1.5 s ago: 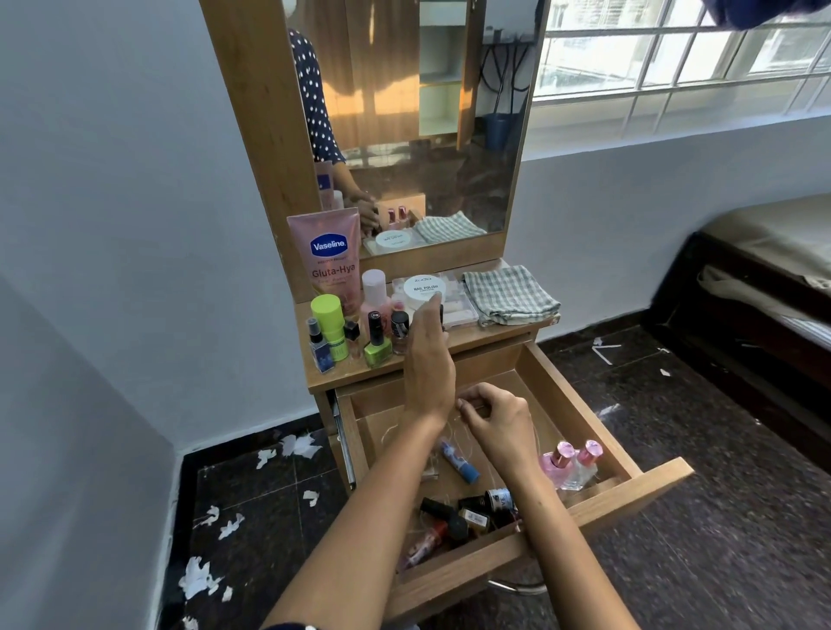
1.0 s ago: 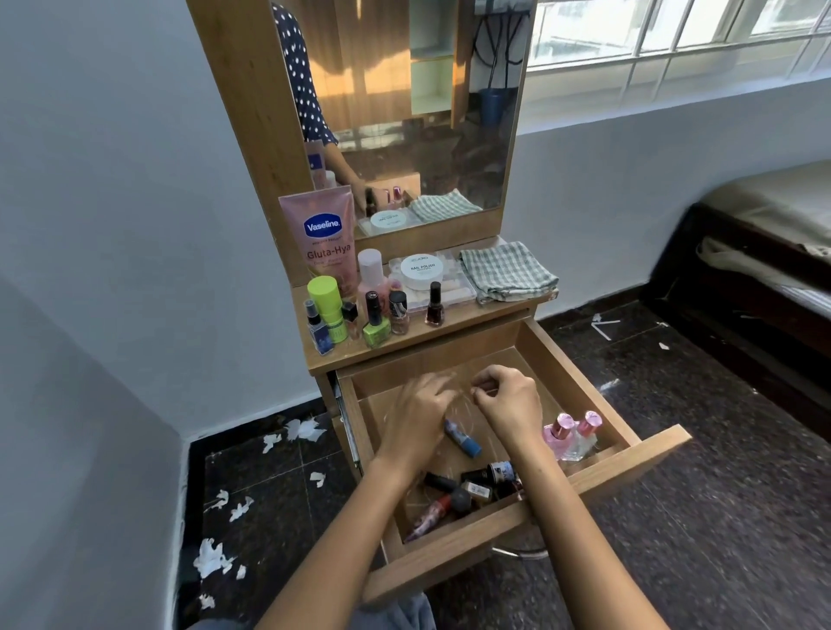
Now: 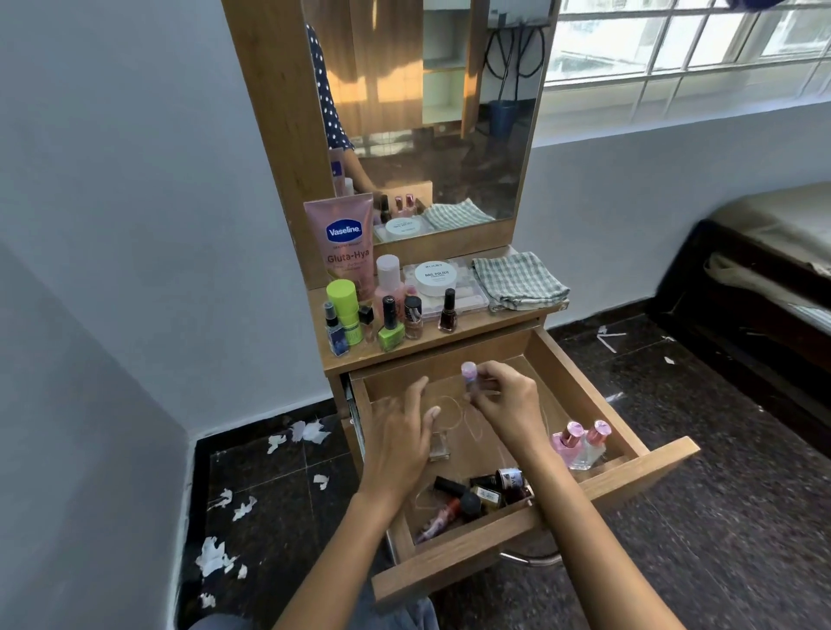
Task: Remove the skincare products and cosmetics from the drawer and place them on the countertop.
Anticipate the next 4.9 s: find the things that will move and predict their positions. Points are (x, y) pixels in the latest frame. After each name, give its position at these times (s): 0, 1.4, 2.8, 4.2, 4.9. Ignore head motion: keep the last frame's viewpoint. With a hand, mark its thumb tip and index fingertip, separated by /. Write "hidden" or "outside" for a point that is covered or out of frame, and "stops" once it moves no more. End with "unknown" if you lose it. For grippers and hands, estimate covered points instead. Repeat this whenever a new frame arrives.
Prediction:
blue and lilac lip balm tube: (470, 378) (465, 304) stops
square beige nail polish with black cap: (439, 448) (439, 448) (435, 445) (287, 341) (320, 310)
left hand: (439, 405)/(428, 379) (421, 403)/(424, 391) (396, 422)/(412, 391) (296, 348)/(293, 336) (315, 322)/(307, 303)
right hand: (465, 391)/(467, 381) (469, 318)/(479, 289) (440, 454)/(424, 426) (392, 420)/(389, 405) (409, 416)/(403, 400)

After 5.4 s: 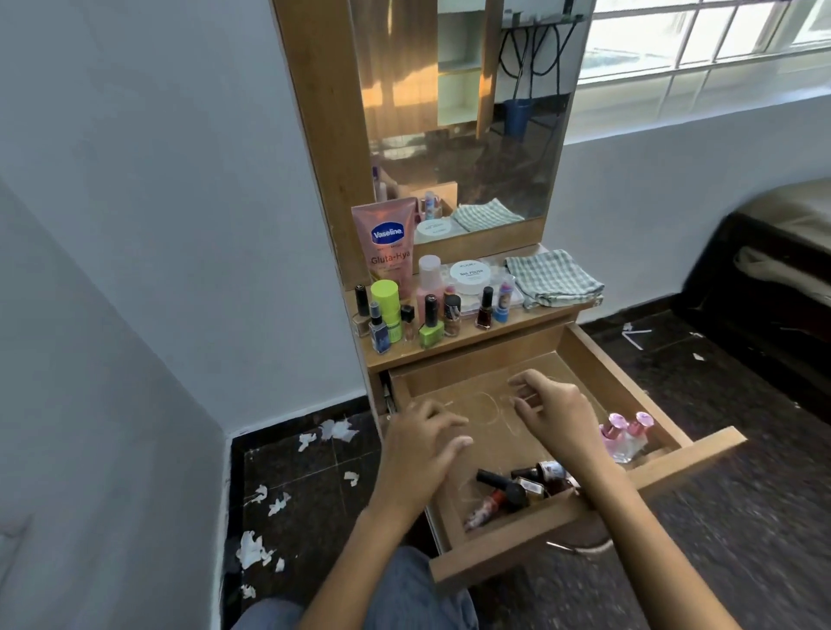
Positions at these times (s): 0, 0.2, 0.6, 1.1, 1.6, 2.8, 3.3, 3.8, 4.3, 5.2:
yellow nail polish with black cap: (509, 485) (509, 485) (495, 433) (498, 413) (484, 329) (470, 311) stops
pale blue nail polish with black cap: (541, 472) (541, 472) (541, 472) (541, 472) (541, 472) hidden (537, 321) (519, 299) stops
pink and red lip balm tube: (484, 510) (484, 510) (484, 510) (484, 510) (484, 510) (484, 510) (484, 510) (484, 510) (484, 510) (485, 410)
left hand: (473, 434)/(471, 416) (493, 466)/(503, 442) (499, 428)/(491, 421) (494, 405)/(494, 402) (469, 395)/(465, 379) (473, 404)/(474, 394) (471, 401)/(472, 396) (469, 399)/(472, 396) (494, 421)/(489, 414) (487, 408)/(464, 421)
right hand: (513, 404)/(511, 388) (515, 411)/(512, 395) (512, 426)/(500, 412) (494, 437)/(505, 426) (477, 336)/(488, 326) (559, 407)/(552, 404) (528, 318)/(539, 306) (514, 304)/(526, 288) (505, 416)/(500, 407) (488, 428)/(479, 395)

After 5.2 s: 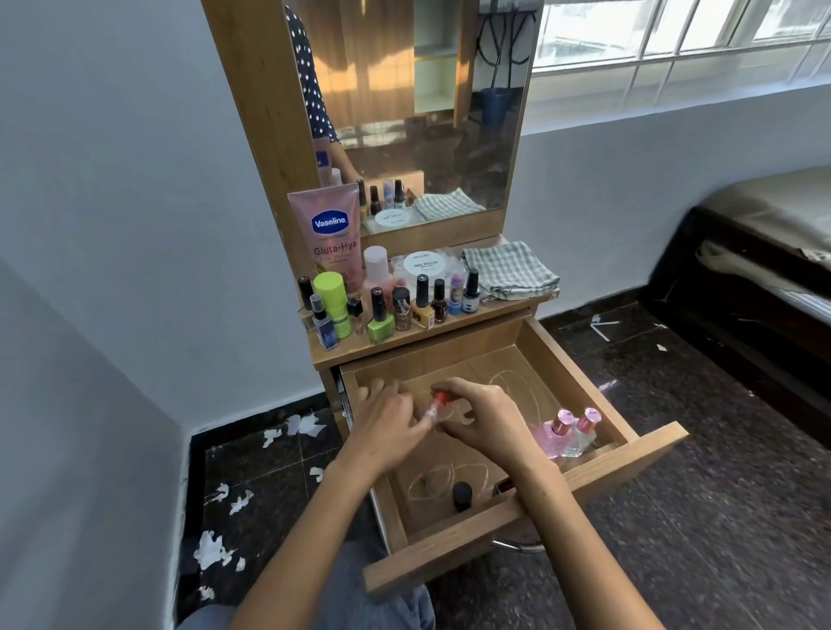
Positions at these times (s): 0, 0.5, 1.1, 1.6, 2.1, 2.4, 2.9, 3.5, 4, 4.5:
pink and red lip balm tube: (435, 407) (450, 379) (477, 310) (439, 246) (446, 256) stops
glitter nail polish with wide dark cap: (462, 496) (462, 496) (462, 496) (462, 496) (462, 496) (462, 496) (462, 496) (462, 489) (459, 416) (475, 402)
left hand: (437, 405)/(415, 419) (422, 398)/(419, 381) (438, 397)/(414, 346) (434, 395)/(411, 348) (432, 394)/(409, 350) (432, 394)/(408, 349) (435, 395)/(424, 379) (471, 481)/(468, 460) (462, 413)/(454, 406) (407, 403)/(382, 357)
right hand: (440, 425)/(431, 391) (445, 396)/(455, 382) (463, 331)/(474, 321) (430, 261)/(447, 256) (441, 270)/(452, 264) (436, 264)/(452, 256) (479, 424)/(476, 417) (481, 413)/(482, 410) (458, 447)/(461, 427) (456, 427)/(468, 410)

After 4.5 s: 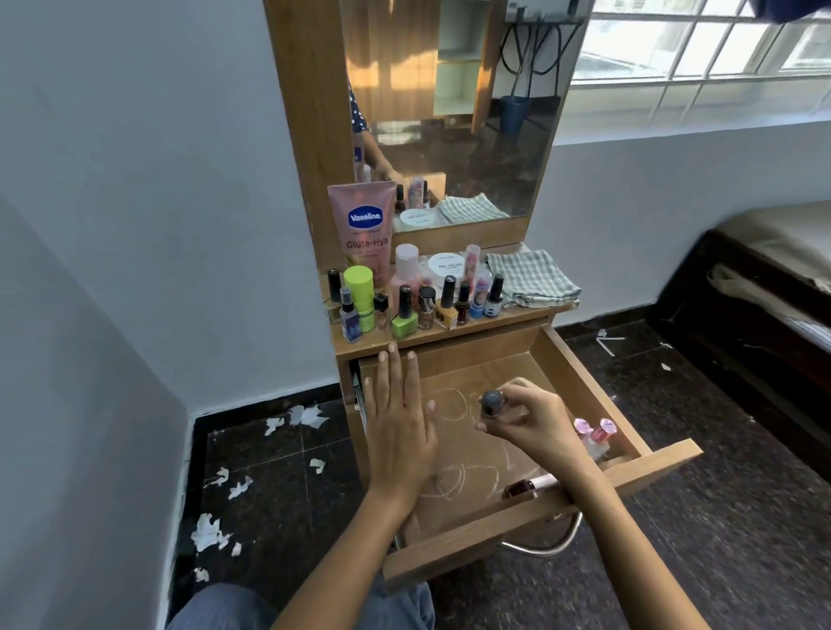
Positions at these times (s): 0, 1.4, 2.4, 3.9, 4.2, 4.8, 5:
glitter nail polish with wide dark cap: (495, 405) (369, 322) stops
dark red nail polish with white cap: (527, 487) (527, 487) (533, 483) (331, 327) (342, 326) stops
left hand: (427, 401)/(406, 354) (436, 404)/(424, 375) (529, 483)/(526, 456) (333, 346)/(324, 333) (345, 345)/(334, 329) (414, 396)/(415, 377) (456, 419)/(460, 397)
right hand: (474, 429)/(487, 412) (471, 397)/(475, 387) (530, 420)/(530, 410) (437, 448)/(439, 436) (439, 447)/(439, 436) (454, 440)/(454, 432) (492, 433)/(490, 419)

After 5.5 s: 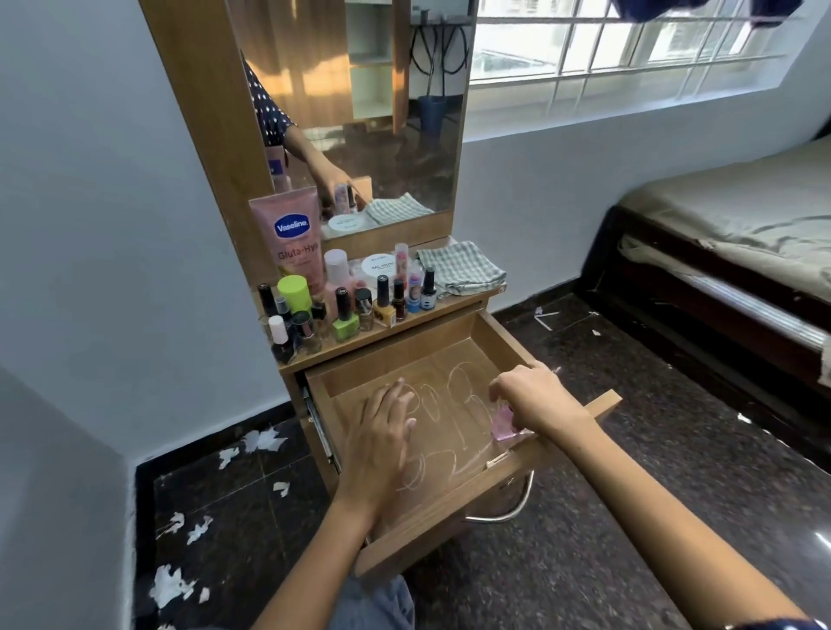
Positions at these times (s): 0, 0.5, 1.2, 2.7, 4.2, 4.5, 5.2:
pink perfume bottle: (505, 420) (458, 388) (410, 303) (403, 301) (407, 249) stops
clear perfume bottle with pink cap: (530, 408) (530, 408) (530, 408) (530, 408) (530, 408) (530, 408) (498, 398)
left hand: (407, 421)/(409, 398) (413, 420)/(410, 383) (406, 389)/(383, 357) (420, 380)/(385, 326) (427, 388)/(385, 348) (429, 380)/(386, 321) (427, 378)/(386, 320)
right hand: (517, 410)/(489, 394) (460, 389)/(454, 370) (404, 299)/(416, 285) (400, 305)/(404, 254) (421, 252)/(435, 227) (490, 351)/(494, 335) (505, 407)/(506, 388)

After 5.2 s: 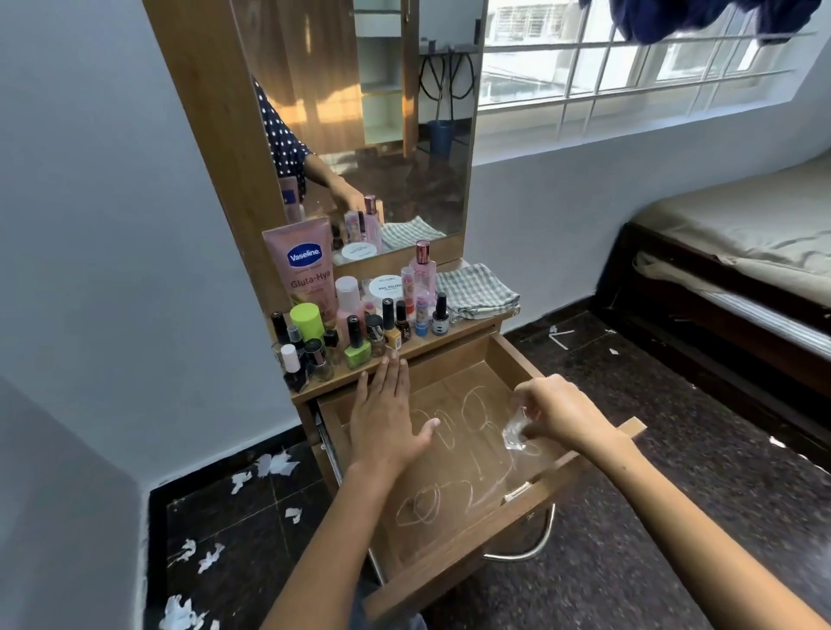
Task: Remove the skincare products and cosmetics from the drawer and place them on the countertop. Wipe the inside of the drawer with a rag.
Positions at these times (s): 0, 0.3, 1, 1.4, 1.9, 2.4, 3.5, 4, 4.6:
clear perfume bottle with pink cap: (517, 429) (436, 294) (381, 264) stops
green checked rag: (476, 291) (476, 291) (476, 291) (476, 291) (476, 291) (476, 291) (470, 295) (480, 298) (389, 430)
left hand: (442, 407)/(400, 347) (440, 405)/(401, 345) (451, 432)/(410, 391) (447, 435)/(406, 399) (403, 419)/(391, 369) (334, 472)/(330, 438) (403, 452)/(385, 440) (399, 447)/(379, 445) (365, 459)/(348, 416)
right hand: (524, 437)/(524, 417) (439, 305)/(442, 280) (384, 271)/(373, 239) (388, 254)/(383, 206) (423, 446)/(421, 421) (385, 483)/(374, 468) (476, 333)/(479, 300) (498, 322)/(481, 309) (428, 437)/(407, 431)

